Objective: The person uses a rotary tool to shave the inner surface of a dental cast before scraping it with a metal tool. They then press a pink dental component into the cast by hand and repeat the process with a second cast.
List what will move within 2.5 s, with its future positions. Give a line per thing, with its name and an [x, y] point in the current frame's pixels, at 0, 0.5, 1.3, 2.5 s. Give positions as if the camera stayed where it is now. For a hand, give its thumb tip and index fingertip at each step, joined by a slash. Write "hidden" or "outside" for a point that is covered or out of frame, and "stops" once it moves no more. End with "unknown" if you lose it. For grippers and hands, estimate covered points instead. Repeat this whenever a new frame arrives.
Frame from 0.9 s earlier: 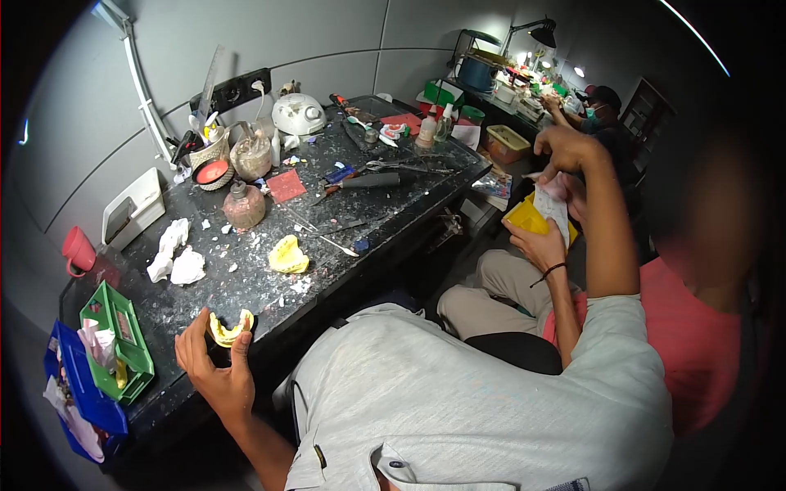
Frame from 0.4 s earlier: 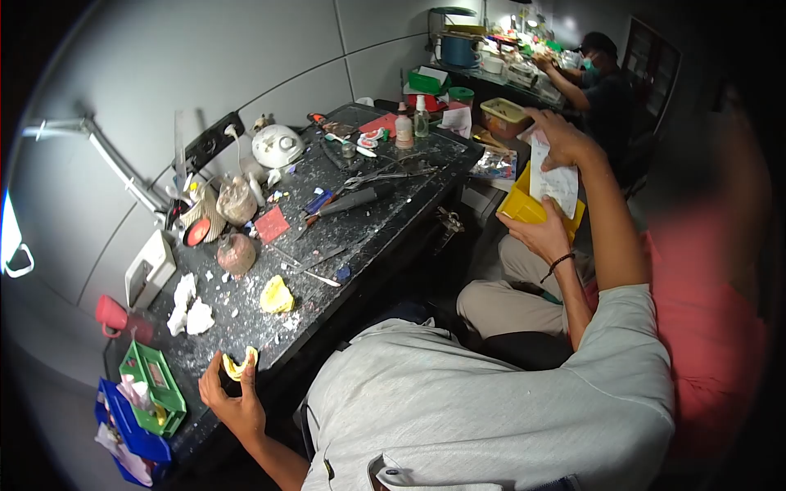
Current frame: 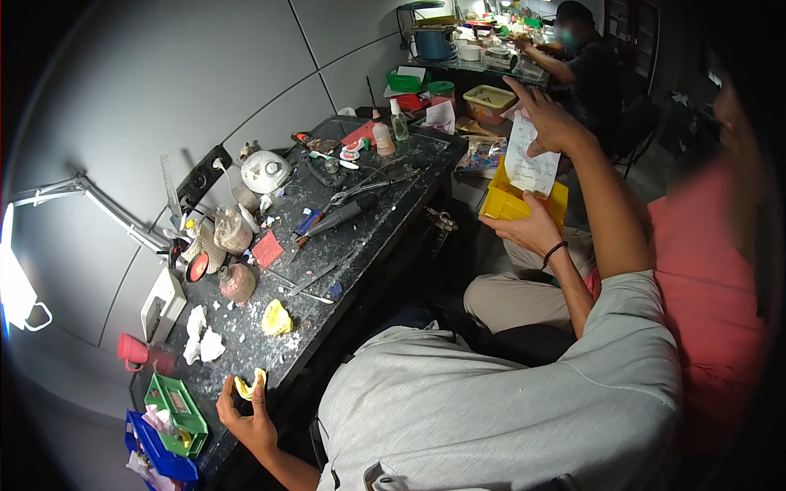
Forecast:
white paper slip: [531, 157] [528, 160] [529, 176] [521, 179]
right hand: [527, 145]/[508, 86] [516, 141]/[509, 87] [485, 146]/[501, 99] [492, 138]/[495, 97]

